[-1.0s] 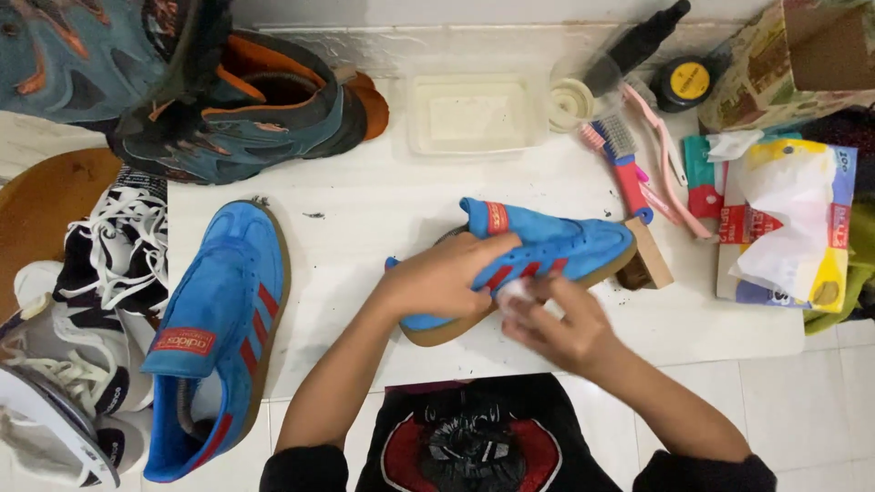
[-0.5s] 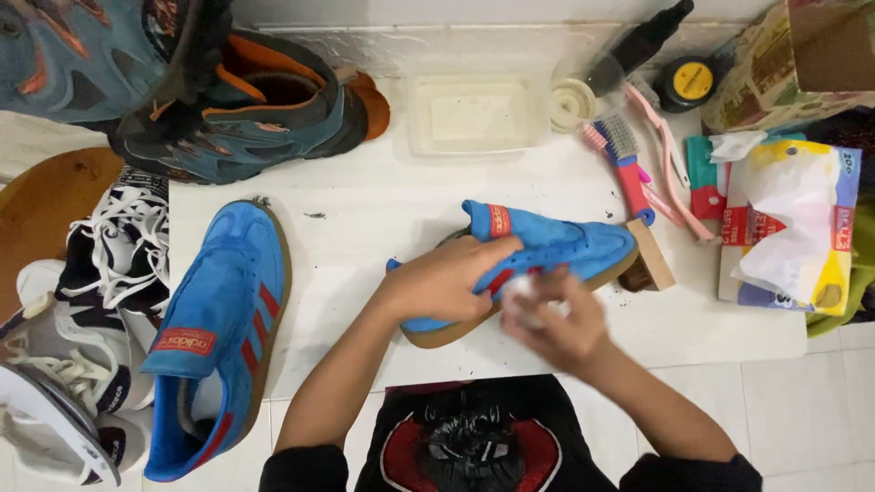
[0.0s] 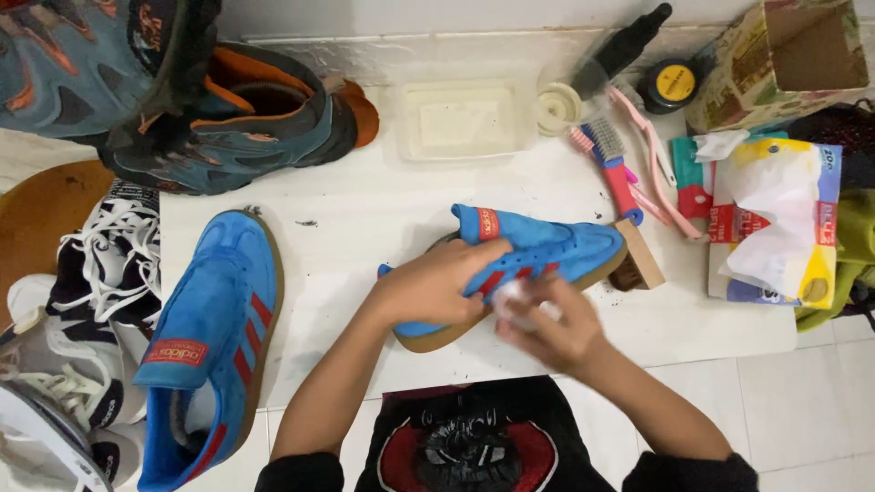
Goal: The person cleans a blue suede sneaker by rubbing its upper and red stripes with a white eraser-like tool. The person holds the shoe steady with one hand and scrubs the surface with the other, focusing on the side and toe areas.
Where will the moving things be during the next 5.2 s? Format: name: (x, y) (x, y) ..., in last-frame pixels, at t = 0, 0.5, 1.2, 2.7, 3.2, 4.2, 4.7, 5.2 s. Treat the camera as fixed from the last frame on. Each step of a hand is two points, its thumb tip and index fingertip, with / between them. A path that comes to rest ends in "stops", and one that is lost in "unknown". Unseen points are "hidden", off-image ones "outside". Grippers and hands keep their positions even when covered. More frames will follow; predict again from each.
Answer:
blue suede sneaker with red stripes: (503, 272) (503, 271) (506, 272) (507, 275) (501, 270) (504, 273) (507, 275) (484, 275)
white eraser-like cleaning tool: (511, 297) (512, 292) (510, 298) (496, 315) (532, 271) (536, 276) (501, 307) (554, 280)
left hand: (474, 299)/(520, 245) (474, 294)/(520, 241) (474, 299)/(525, 243) (478, 305)/(526, 250) (477, 297)/(519, 241) (477, 302)/(525, 247) (479, 303)/(527, 245) (447, 296)/(490, 243)
right hand: (500, 316)/(506, 305) (502, 308)/(509, 295) (499, 314)/(506, 304) (489, 333)/(491, 323) (519, 279)/(524, 271) (520, 288)/(531, 281) (491, 325)/(498, 323) (541, 291)/(552, 277)

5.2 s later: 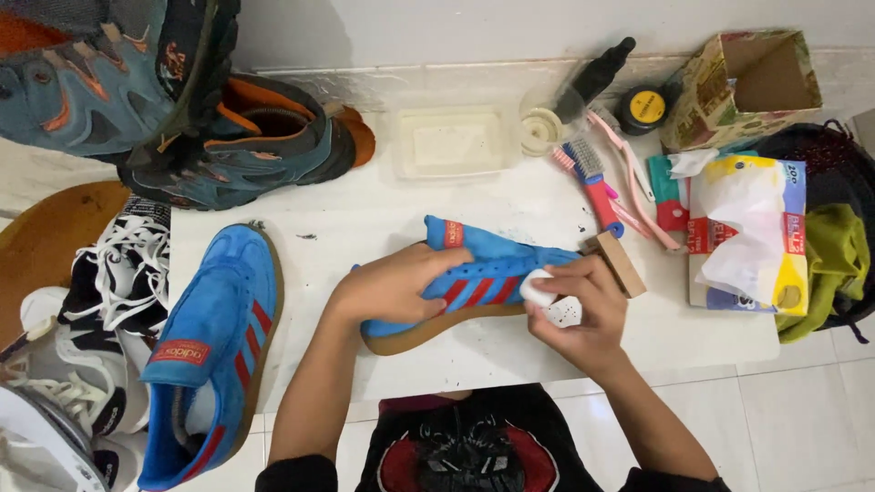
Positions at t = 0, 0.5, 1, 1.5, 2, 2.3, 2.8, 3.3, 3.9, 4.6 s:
white eraser-like cleaning tool: (539, 287) (524, 297) (519, 287) (489, 318) (515, 288) (501, 304) (494, 309) (511, 298) (520, 302) (514, 298)
left hand: (438, 303)/(479, 253) (480, 284)/(486, 290) (477, 271)/(482, 279) (472, 299)/(488, 271) (470, 298)/(490, 265) (463, 300)/(487, 263) (464, 300)/(493, 255) (463, 299)/(490, 261) (466, 301)/(494, 256) (466, 301)/(494, 254)
right hand: (526, 298)/(536, 284) (512, 306)/(519, 294) (508, 296)/(516, 294) (483, 323)/(483, 324) (507, 290)/(510, 286) (491, 312)/(498, 306) (488, 318)/(494, 319) (502, 303)/(509, 303) (511, 314)/(520, 307) (504, 305)/(509, 299)

